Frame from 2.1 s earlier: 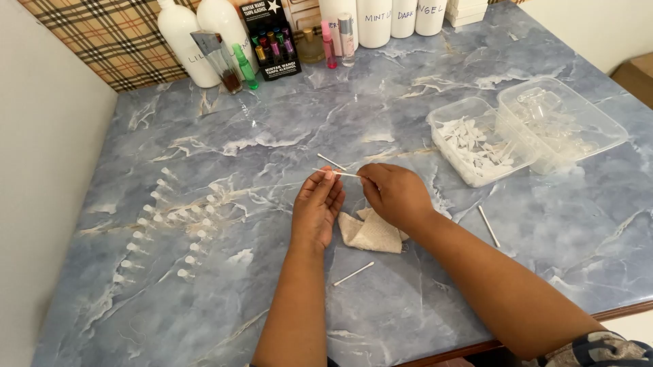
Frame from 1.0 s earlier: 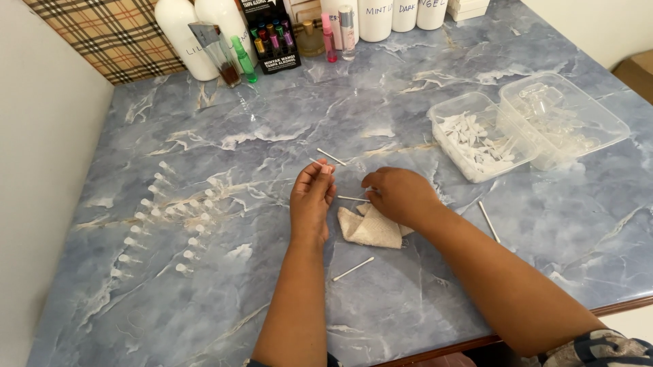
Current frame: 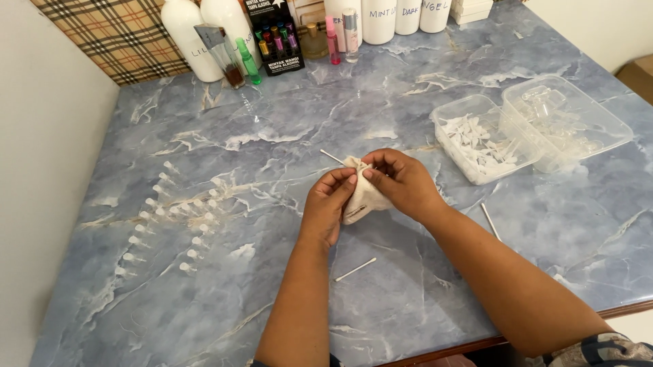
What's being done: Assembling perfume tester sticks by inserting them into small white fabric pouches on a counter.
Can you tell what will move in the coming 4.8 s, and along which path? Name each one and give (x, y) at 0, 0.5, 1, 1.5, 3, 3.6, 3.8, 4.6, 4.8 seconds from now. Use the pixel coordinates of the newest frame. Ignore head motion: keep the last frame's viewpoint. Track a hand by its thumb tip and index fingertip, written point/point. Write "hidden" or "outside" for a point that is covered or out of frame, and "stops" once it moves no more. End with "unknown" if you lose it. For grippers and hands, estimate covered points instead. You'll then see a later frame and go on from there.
small cream cloth: (364, 194) (371, 195) (374, 195) (370, 198) (376, 231) stops
clear plastic spray pump: hidden hidden hidden hidden (336, 166) (362, 172) stops
left hand: (359, 177)/(355, 169) (367, 181)/(364, 175) (368, 182)/(365, 174) (366, 182)/(363, 177) (334, 172)/(337, 160) (355, 171)/(357, 165) (366, 177)/(362, 162) (372, 187)/(365, 166) (372, 187)/(365, 173)
right hand: (367, 172)/(365, 164) (369, 166)/(369, 164) (372, 166)/(373, 161) (367, 174)/(366, 170) (358, 211)/(354, 205) (360, 177)/(360, 168) (367, 167)/(367, 161) (373, 165)/(369, 161) (371, 169)/(365, 167)

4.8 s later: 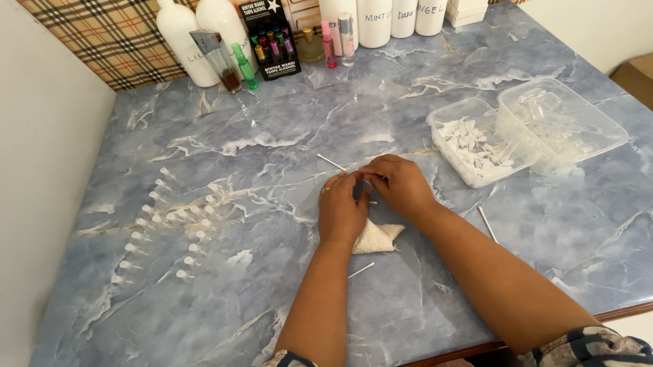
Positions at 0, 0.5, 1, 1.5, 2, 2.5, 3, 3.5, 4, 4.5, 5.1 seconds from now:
clear plastic spray pump: (363, 175) (363, 176) (362, 173) (354, 166) (360, 166) (359, 161) (358, 168) (356, 168) (360, 161) (357, 169) (320, 169)
left hand: (369, 191)/(362, 177) (368, 189)/(360, 178) (358, 176)/(362, 166) (354, 179)/(339, 160) (358, 179)/(338, 159) (356, 178)/(353, 164) (359, 179)/(352, 166) (353, 177)/(343, 169) (362, 180)/(350, 164) (361, 186)/(352, 169) (321, 187)/(310, 161)
right hand: (368, 173)/(362, 171) (370, 180)/(362, 171) (362, 187)/(361, 149) (365, 176)/(365, 149) (368, 171)/(367, 148) (364, 173)/(366, 150) (363, 173)/(364, 160) (364, 175)/(362, 161) (366, 166)/(366, 152) (362, 179)/(365, 162) (329, 179)/(329, 163)

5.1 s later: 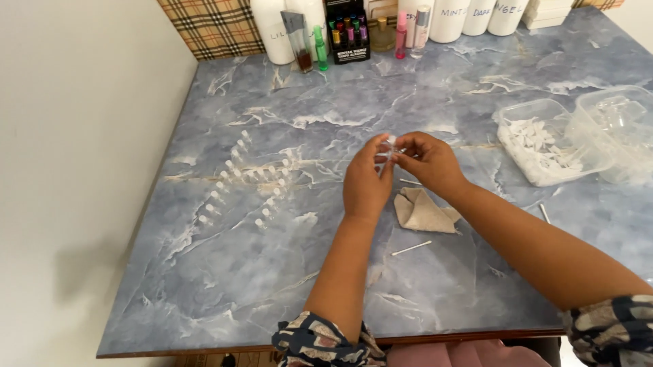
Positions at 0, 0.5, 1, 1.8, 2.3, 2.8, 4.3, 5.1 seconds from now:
clear plastic spray pump: (391, 146) (309, 125) (295, 137) hidden hidden hidden (294, 143) (294, 143)
left hand: (391, 162)/(385, 137) (292, 145)/(310, 122) (275, 150)/(290, 133) (276, 151)/(295, 139) (277, 151)/(296, 139) (296, 140)/(308, 125) (413, 188)/(415, 173) (415, 190)/(417, 173)
right hand: (395, 158)/(398, 143) (315, 143)/(315, 131) (301, 151)/(298, 143) (306, 154)/(300, 147) (309, 151)/(301, 147) (312, 144)/(307, 140) (423, 189)/(419, 178) (425, 187)/(422, 180)

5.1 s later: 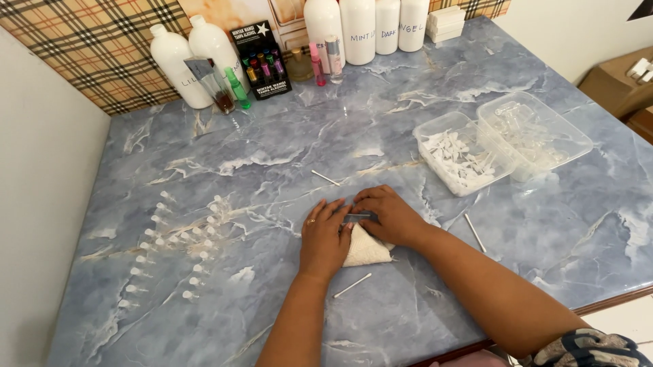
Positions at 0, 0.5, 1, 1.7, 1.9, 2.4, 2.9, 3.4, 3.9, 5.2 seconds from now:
clear plastic spray pump: hidden hidden hidden hidden hidden hidden hidden (501, 111) (502, 98) (345, 185)
left hand: (350, 225)/(350, 207) (350, 225)/(350, 206) (350, 225)/(350, 206) (430, 151)/(432, 127) (478, 127)/(480, 107) (503, 124)/(505, 110) (494, 120)/(496, 105) (496, 120)/(495, 102) (496, 110)/(499, 90) (347, 192)/(333, 172)
right hand: (359, 220)/(356, 213) (359, 220)/(354, 212) (359, 218)/(354, 210) (435, 141)/(432, 129) (487, 120)/(485, 110) (527, 110)/(525, 105) (516, 119)/(509, 100) (503, 119)/(507, 105) (506, 109)/(514, 95) (344, 188)/(345, 182)

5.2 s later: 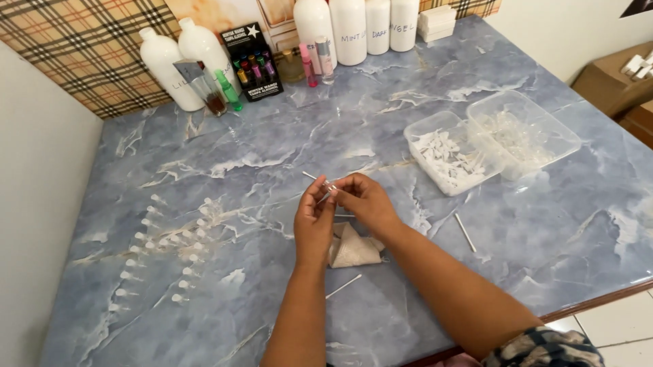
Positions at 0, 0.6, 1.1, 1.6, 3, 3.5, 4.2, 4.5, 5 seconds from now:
right hand: (329, 192)/(332, 186) (332, 199)/(334, 180) (336, 194)/(334, 181) (337, 189)/(336, 180) (334, 197)/(331, 171) (339, 190)/(336, 178) stops

